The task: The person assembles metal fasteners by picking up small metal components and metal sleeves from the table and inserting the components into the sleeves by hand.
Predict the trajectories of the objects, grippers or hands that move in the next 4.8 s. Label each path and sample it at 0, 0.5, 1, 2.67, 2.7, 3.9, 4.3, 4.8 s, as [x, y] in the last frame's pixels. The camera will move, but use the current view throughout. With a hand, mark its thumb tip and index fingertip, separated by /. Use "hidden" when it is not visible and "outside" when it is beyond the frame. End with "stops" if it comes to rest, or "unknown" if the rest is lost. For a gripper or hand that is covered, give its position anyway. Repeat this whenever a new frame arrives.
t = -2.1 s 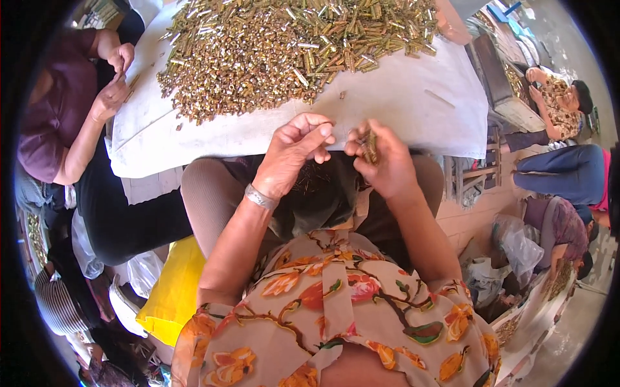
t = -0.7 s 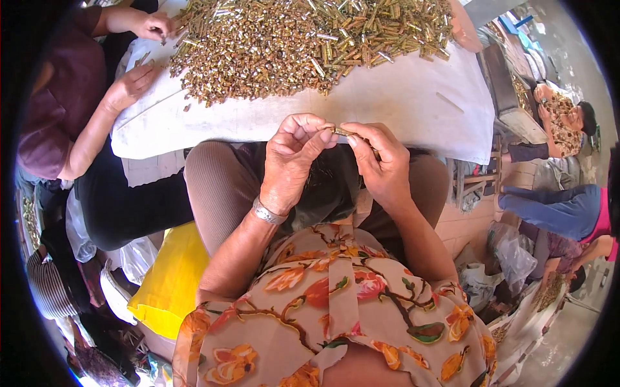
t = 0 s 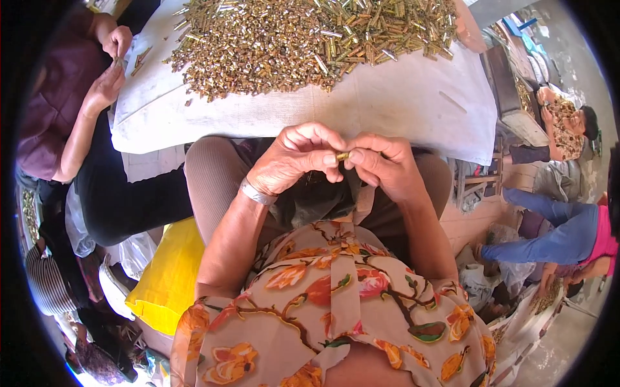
brass metal sleeve: hidden hidden hidden [339, 107] [339, 107] [339, 122] [341, 117] [342, 118]
left hand: [332, 155]/[340, 147] [323, 97]/[321, 86] [317, 94]/[316, 91] [326, 113]/[322, 98] [326, 114]/[322, 98] [323, 123]/[334, 115] [330, 119]/[337, 114] [327, 118]/[332, 114]
right hand: [356, 153]/[344, 146] [335, 110]/[332, 103] [279, 155]/[275, 145] [354, 112]/[352, 101] [353, 113]/[351, 101] [353, 121]/[346, 115] [355, 116]/[348, 111] [359, 113]/[351, 110]

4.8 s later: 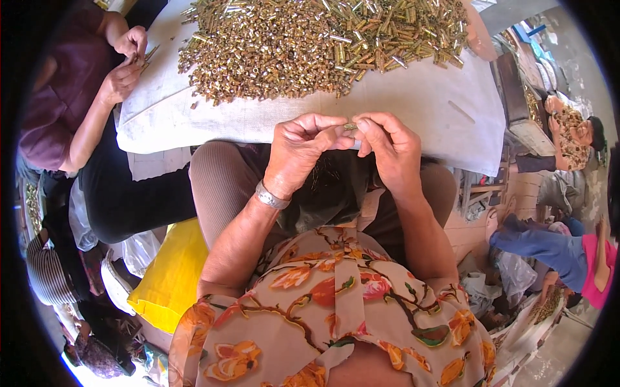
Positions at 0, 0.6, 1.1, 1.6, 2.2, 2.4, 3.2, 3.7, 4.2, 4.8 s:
brass metal sleeve: [350, 127] [356, 123] [351, 123] [347, 158] hidden hidden hidden hidden hidden hidden
brass metal sleeve: hidden hidden hidden hidden hidden [360, 77] [366, 155] [362, 160] [356, 179] [372, 160]
bunch of brass fasteners: hidden hidden hidden hidden hidden hidden hidden hidden [393, 203] [400, 182]
left hand: [334, 127]/[340, 122] [330, 123]/[334, 115] [336, 127]/[339, 118] [341, 158]/[337, 146] [339, 98]/[336, 89] [333, 99]/[336, 90] [339, 161]/[345, 150] [344, 168]/[348, 155] [346, 188]/[350, 163] [358, 111]/[363, 104]
right hand: [367, 123]/[359, 119] [366, 129]/[363, 117] [363, 131]/[360, 120] [362, 157]/[351, 152] [344, 74]/[349, 70] [356, 83]/[358, 74] [382, 162]/[386, 150] [380, 163]/[378, 154] [369, 179]/[360, 174] [382, 156]/[371, 156]

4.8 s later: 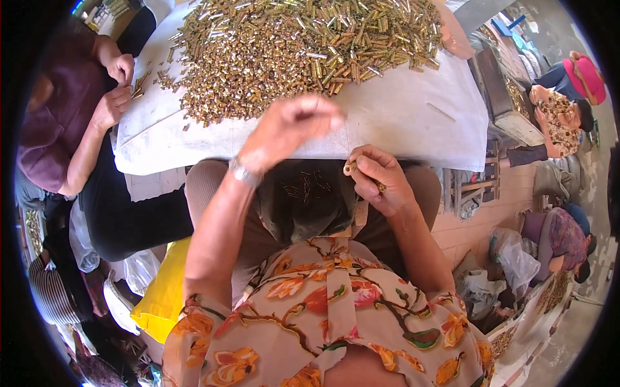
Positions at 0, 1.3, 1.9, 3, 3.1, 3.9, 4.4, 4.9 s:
brass metal sleeve: hidden [368, 99] [369, 114] [340, 161] [336, 167] [324, 181] [332, 203] hidden
small brass insert: hidden hidden hidden [312, 164] [316, 171] [313, 182] hidden hidden
bunch of brass fasteners: [380, 186] hidden hidden hidden hidden hidden [346, 213] hidden
left hand: [334, 122]/[338, 116] [296, 109]/[278, 83] [284, 132]/[283, 122] [307, 170]/[307, 158] [310, 180]/[307, 161] [312, 192]/[304, 170] [314, 204]/[319, 186] [304, 126]/[301, 120]
right hand: [361, 163]/[350, 164] [366, 101]/[369, 99] [369, 119]/[371, 106] [347, 166]/[348, 154] [345, 172]/[345, 159] [341, 184]/[336, 173] [339, 192]/[330, 201] [336, 117]/[336, 111]

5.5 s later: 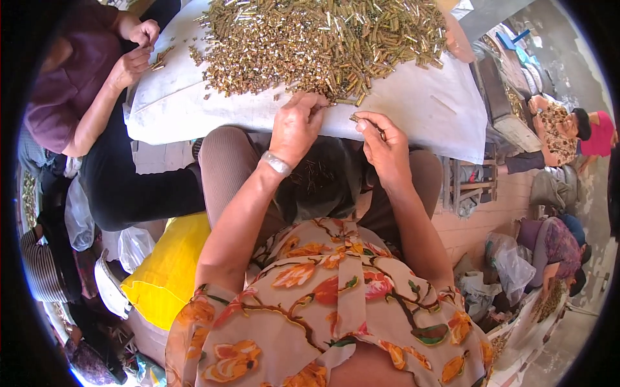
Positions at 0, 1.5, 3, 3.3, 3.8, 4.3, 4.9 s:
brass metal sleeve: [356, 119] [336, 147] hidden hidden hidden hidden hidden
brass metal sleeve: hidden hidden [349, 121] [342, 134] [337, 140] [336, 171] hidden
small brass insert: hidden hidden [325, 125] [327, 135] [327, 140] hidden hidden
bunch of brass fasteners: hidden [379, 158] [379, 130] [380, 151] [377, 155] [374, 165] [379, 154]
left hand: [323, 111]/[323, 104] [323, 156]/[320, 136] [319, 131]/[322, 123] [321, 142]/[318, 123] [322, 147]/[315, 126] [327, 173]/[333, 166] [276, 96]/[274, 91]
right hand: [362, 124]/[357, 118] [350, 150]/[343, 142] [352, 124]/[351, 117] [351, 141]/[356, 130] [354, 145]/[352, 136] [348, 164]/[338, 162] [358, 100]/[367, 96]

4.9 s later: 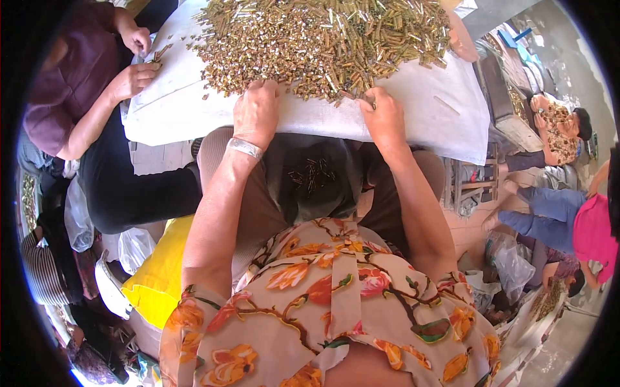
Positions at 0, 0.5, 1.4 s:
brass metal sleeve: [368, 100] [350, 137] [346, 146]
left hand: [276, 97]/[274, 91] [318, 132]/[320, 126] [328, 151]/[321, 132]
right hand: [360, 100]/[369, 96] [360, 145]/[355, 138] [365, 153]/[361, 141]

